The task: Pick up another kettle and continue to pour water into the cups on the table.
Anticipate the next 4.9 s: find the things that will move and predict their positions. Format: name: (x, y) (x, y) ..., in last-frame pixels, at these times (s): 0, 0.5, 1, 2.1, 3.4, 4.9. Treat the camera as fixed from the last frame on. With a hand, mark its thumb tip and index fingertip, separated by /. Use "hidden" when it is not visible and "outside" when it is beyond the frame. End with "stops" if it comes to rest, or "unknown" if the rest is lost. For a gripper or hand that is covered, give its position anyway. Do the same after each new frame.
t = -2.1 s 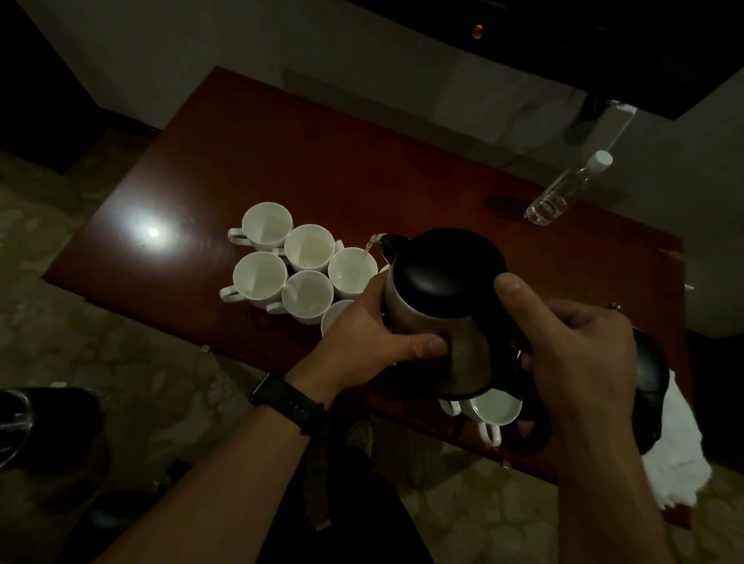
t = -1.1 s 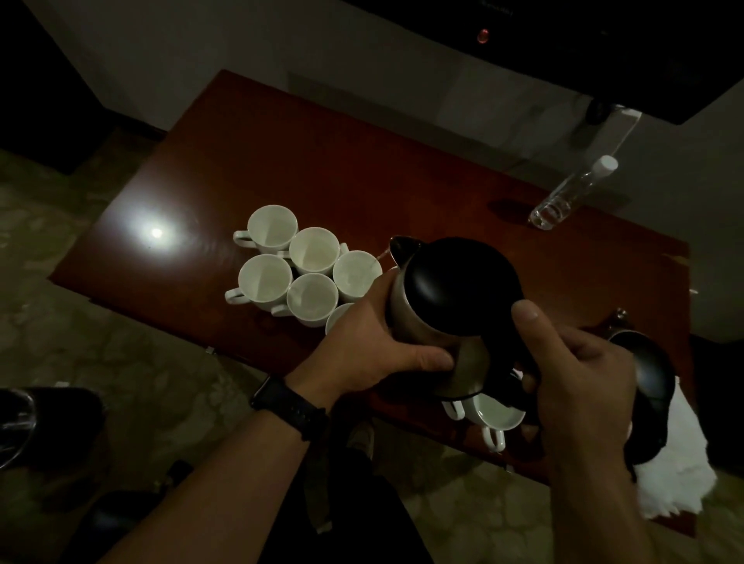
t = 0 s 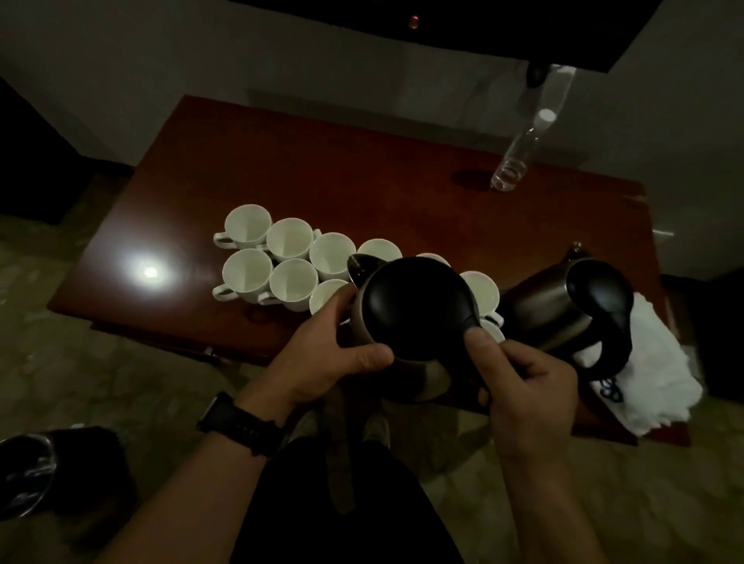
steel kettle with black lid and handle: (415, 327) (394, 371) (414, 404) (376, 379) (393, 377) (394, 379)
left hand: (399, 353)/(385, 283) (368, 386)/(372, 309) (391, 409)/(382, 341) (349, 362)/(354, 328) (369, 353)/(372, 327) (381, 397)/(371, 326)
right hand: (478, 333)/(478, 381) (453, 384)/(448, 436) (469, 406)/(473, 454) (410, 356)/(405, 398) (427, 339)/(427, 392) (425, 339)/(428, 386)

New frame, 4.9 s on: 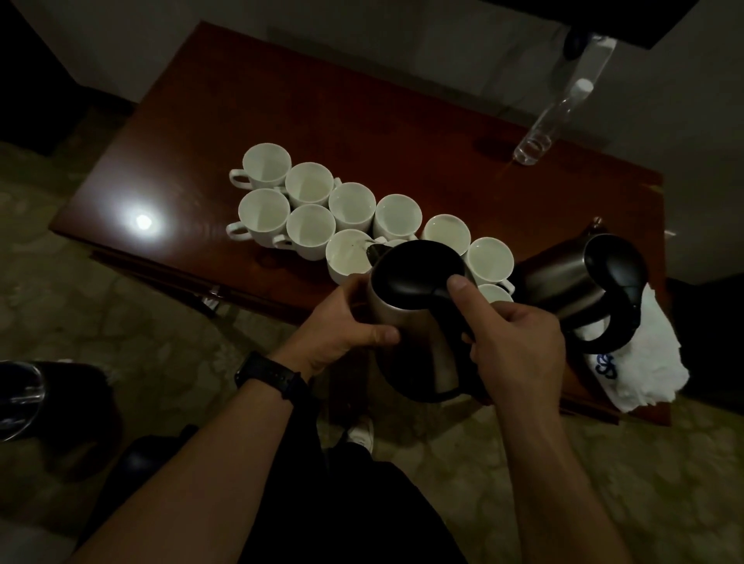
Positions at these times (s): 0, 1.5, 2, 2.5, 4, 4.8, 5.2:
left hand: (403, 336)/(394, 272) (399, 337)/(388, 278) (401, 337)/(389, 279) (399, 336)/(387, 280) (394, 331)/(383, 278) stops
right hand: (466, 273)/(455, 326) (460, 275)/(447, 322) (463, 275)/(453, 332) (459, 270)/(446, 320) (449, 270)/(448, 332) (451, 261)/(446, 323) (453, 260)/(445, 318)

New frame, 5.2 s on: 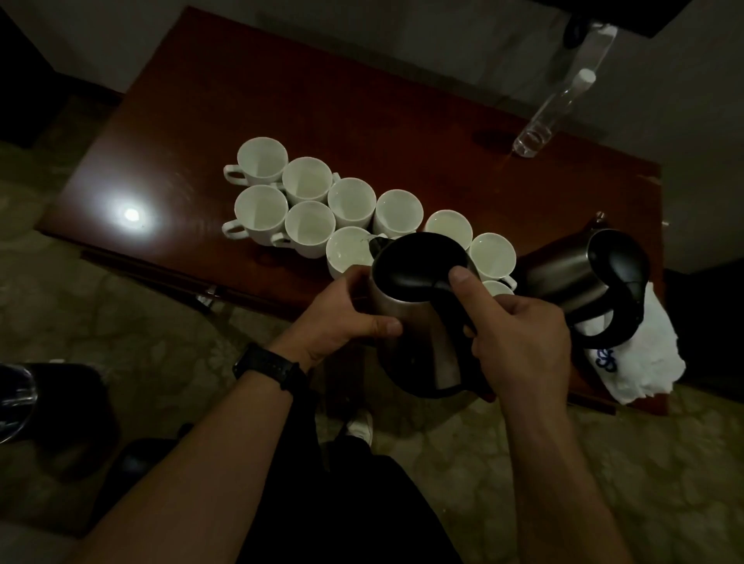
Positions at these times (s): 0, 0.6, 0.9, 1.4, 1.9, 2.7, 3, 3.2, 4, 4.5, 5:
steel kettle with black lid and handle: (424, 313) (425, 309) (426, 295) (367, 171) (313, 44) outside outside outside outside outside outside
left hand: (398, 331)/(387, 274) (407, 330)/(389, 271) (402, 322)/(389, 251) (333, 199)/(329, 133) (269, 59)/(287, 23) outside outside outside outside outside outside
right hand: (466, 265)/(456, 322) (474, 276)/(460, 323) (493, 280)/(470, 326) (447, 129)/(440, 229) outside/(396, 107) outside outside outside outside outside outside

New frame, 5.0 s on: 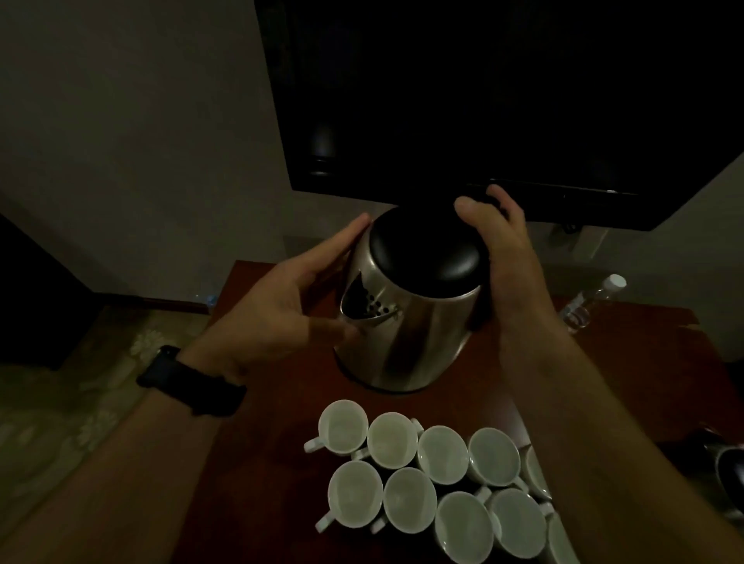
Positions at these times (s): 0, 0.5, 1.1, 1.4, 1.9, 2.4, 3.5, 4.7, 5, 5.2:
steel kettle with black lid and handle: (414, 297) (403, 304) (397, 319) (399, 319) (396, 326) (406, 333) (403, 345) (411, 335) stops
left hand: (362, 337)/(365, 222) (364, 257)/(373, 222) (362, 282)/(370, 252) (376, 291)/(373, 260) (383, 296)/(379, 268) (387, 299)/(394, 279) (383, 314)/(388, 305) (394, 301)/(397, 288) stops
right hand: (456, 208)/(484, 179) (435, 226)/(465, 191) (413, 249)/(416, 249) (398, 264)/(398, 257) (388, 284)/(390, 263) (399, 298)/(398, 279) (388, 335)/(391, 298) (397, 323)/(400, 289) stops

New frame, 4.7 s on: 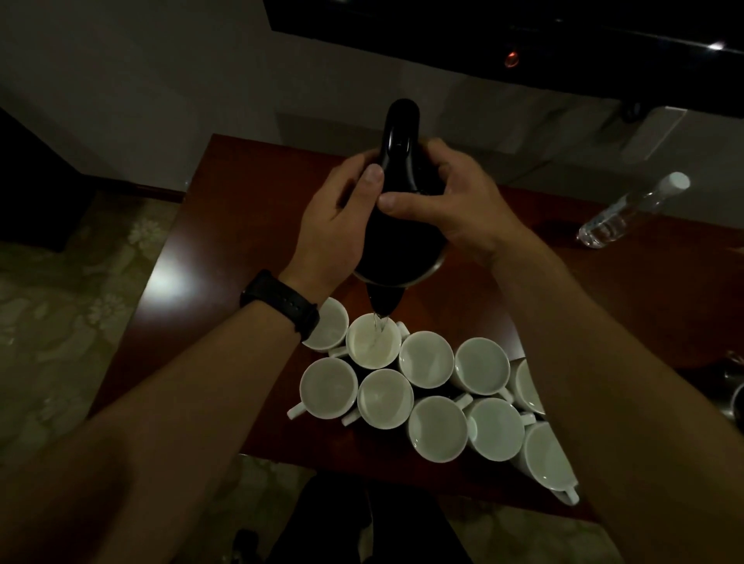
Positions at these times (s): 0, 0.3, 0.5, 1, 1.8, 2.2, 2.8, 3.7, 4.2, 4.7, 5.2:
left hand: (377, 167)/(388, 157) (381, 168)/(391, 159) (381, 167)/(388, 158) (378, 168)/(387, 157) (375, 163)/(386, 162) (377, 161)/(388, 161) (379, 160)/(393, 157) (382, 163)/(401, 165) stops
right hand: (379, 198)/(389, 154) (380, 196)/(390, 150) (381, 197)/(392, 153) (377, 197)/(390, 151) (373, 197)/(389, 148) (375, 197)/(391, 148) (378, 194)/(393, 143) (392, 170)/(396, 156) stops

